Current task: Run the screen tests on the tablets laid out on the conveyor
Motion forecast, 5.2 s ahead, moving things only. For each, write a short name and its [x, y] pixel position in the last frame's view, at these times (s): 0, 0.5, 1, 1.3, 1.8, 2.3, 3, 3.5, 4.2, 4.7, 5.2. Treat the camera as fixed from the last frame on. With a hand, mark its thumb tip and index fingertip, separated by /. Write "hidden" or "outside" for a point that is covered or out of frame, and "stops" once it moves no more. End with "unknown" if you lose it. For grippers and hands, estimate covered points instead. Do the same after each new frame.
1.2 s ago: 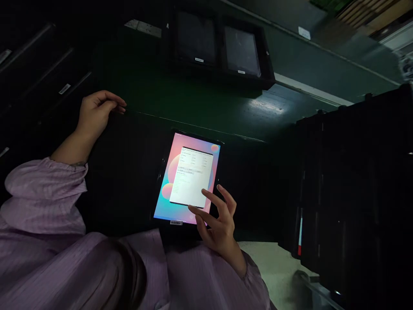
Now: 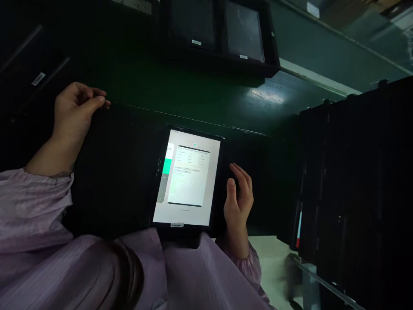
left hand: [103, 103]/[91, 97] [110, 85]/[100, 78] [110, 87]/[99, 80] [112, 86]/[101, 80] [112, 90]/[101, 81] [115, 90]/[103, 83] [115, 92]/[103, 84] [115, 91]/[102, 83] [116, 92]/[104, 87] [116, 92]/[104, 87] [118, 89]/[101, 89]
right hand: [231, 179]/[230, 165] [239, 165]/[228, 158] [232, 168]/[220, 163] [223, 169]/[213, 160] [227, 171]/[215, 164] [186, 181]/[176, 171] [215, 170]/[206, 162] [224, 168]/[213, 160] [222, 160]/[213, 151] [232, 155]/[224, 143] [215, 163]/[205, 156]

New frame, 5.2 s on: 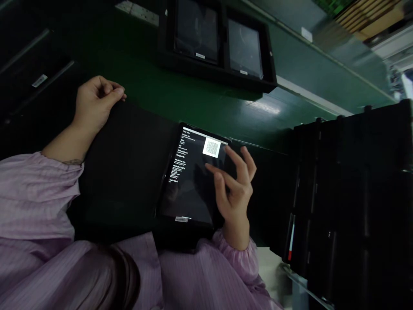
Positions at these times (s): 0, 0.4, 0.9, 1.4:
left hand: [123, 93]/[106, 92] [124, 94]/[109, 89] [122, 93]/[102, 97] [113, 93]/[106, 88]
right hand: [215, 173]/[206, 165] [187, 185]/[182, 184] [215, 164]/[215, 149] [228, 163]/[222, 151]

